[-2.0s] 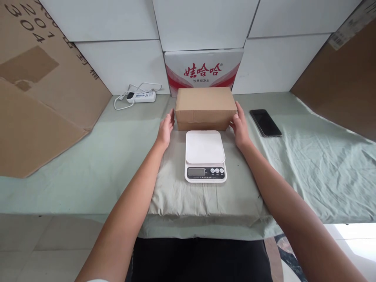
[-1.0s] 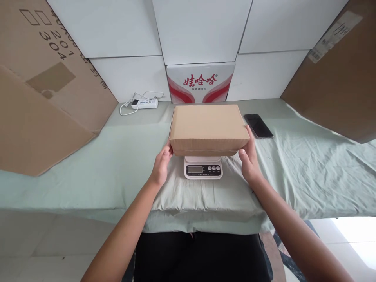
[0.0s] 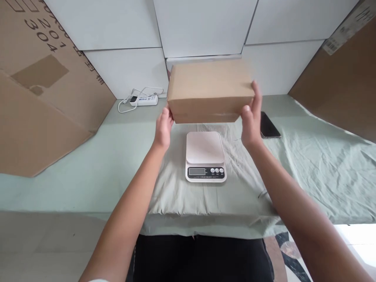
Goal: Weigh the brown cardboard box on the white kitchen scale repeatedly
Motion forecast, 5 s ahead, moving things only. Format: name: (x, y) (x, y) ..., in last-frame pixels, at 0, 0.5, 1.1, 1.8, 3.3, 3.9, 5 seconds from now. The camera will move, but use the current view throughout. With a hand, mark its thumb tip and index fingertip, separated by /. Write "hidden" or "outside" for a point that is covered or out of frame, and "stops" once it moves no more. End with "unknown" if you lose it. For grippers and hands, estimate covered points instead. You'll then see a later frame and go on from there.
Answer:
brown cardboard box: (210, 92) (206, 111) (205, 110) (205, 110) (206, 110) (213, 127) (214, 104)
left hand: (164, 104)/(176, 95) (175, 113)/(181, 110) (145, 110)/(153, 104) (156, 110)/(161, 106) (174, 116)/(182, 112) (168, 156)/(177, 135) (160, 128)/(175, 110)
right hand: (244, 111)/(248, 81) (227, 117)/(229, 102) (254, 112)/(258, 102) (244, 113)/(243, 103) (232, 117)/(232, 103) (248, 148)/(255, 121) (248, 120)/(258, 91)

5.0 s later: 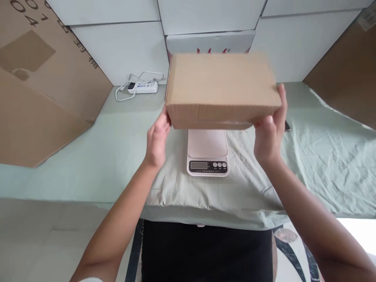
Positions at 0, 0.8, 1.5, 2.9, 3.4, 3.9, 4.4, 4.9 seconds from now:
brown cardboard box: (221, 92) (209, 97) (209, 97) (209, 97) (220, 114) (215, 122) stops
left hand: (160, 120)/(177, 99) (169, 101)/(177, 96) (136, 99)/(148, 92) (175, 104)/(184, 99) (167, 143)/(179, 121) (165, 153)/(177, 131) (131, 146)/(141, 119) (134, 145)/(146, 119)
right hand: (259, 112)/(275, 76) (240, 102)/(242, 84) (247, 100)/(252, 89) (236, 102)/(235, 87) (248, 143)/(267, 108) (245, 145)/(256, 117) (287, 132)/(297, 110) (277, 123)/(264, 125)

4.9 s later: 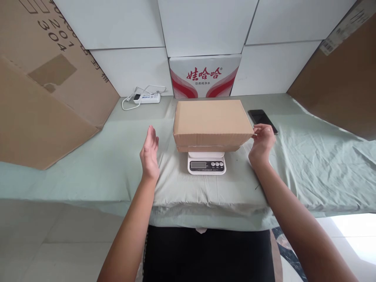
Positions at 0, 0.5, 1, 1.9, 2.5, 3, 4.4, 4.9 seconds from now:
brown cardboard box: (212, 126) (212, 126) (212, 126) (214, 111) (206, 104) (206, 107) stops
left hand: (142, 144)/(152, 124) (152, 143)/(161, 126) (159, 143)/(164, 126) (166, 133)/(180, 125) (174, 109)/(182, 108) (156, 106)/(164, 103) (162, 108)/(169, 105) (163, 106)/(171, 104)
right hand: (264, 126)/(254, 128) (252, 122)/(250, 139) (247, 125)/(247, 140) (264, 124)/(246, 107) (217, 110)/(227, 95) unknown

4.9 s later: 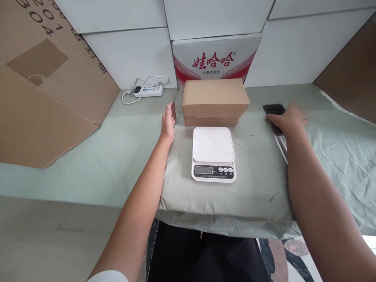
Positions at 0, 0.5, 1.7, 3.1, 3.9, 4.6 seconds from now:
brown cardboard box: (215, 102) (215, 102) (228, 126) (217, 99) stops
left hand: (166, 101)/(175, 98) (179, 103)/(190, 99) (162, 149)/(177, 130) (153, 97)/(166, 94) (157, 101)/(167, 98) (181, 101)/(190, 96)
right hand: (261, 113)/(287, 99) (243, 102)/(237, 89) (275, 146)/(283, 119) (270, 100)/(276, 87) (264, 103)/(264, 95) unknown

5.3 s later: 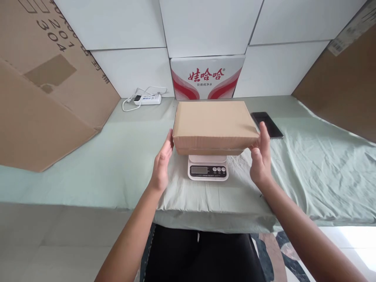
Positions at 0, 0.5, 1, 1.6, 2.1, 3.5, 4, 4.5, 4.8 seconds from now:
brown cardboard box: (214, 128) (214, 128) (215, 97) (208, 109) (208, 109) (217, 111) (210, 108) stops
left hand: (159, 149)/(173, 129) (160, 146)/(176, 128) (163, 107)/(179, 96) (156, 104)/(164, 99) (172, 108)/(182, 105) (158, 129)/(181, 113) (179, 110)/(187, 107) (164, 108)/(174, 106) (179, 111)/(188, 109)

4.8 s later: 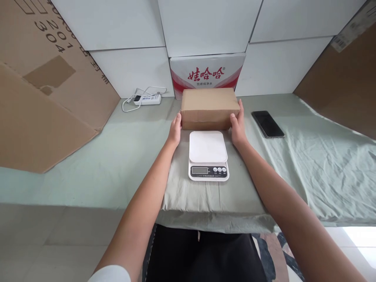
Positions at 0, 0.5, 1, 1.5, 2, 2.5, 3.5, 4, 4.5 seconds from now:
brown cardboard box: (210, 109) (215, 121) (215, 131) (214, 132) (209, 105) (209, 111) stops
left hand: (178, 111)/(187, 109) (167, 144)/(181, 127) (167, 155)/(183, 137) (166, 153)/(180, 134) (173, 110)/(184, 105) (174, 112)/(182, 109) (152, 110)/(166, 107) (160, 116)/(150, 127) (148, 114)/(146, 130)
right hand: (231, 115)/(236, 98) (245, 144)/(256, 113) (246, 151)/(254, 123) (251, 149)/(254, 122) (236, 112)/(239, 91) (234, 114)/(237, 99) (251, 111)/(247, 108) (248, 110)/(243, 122) (249, 110)/(249, 126)

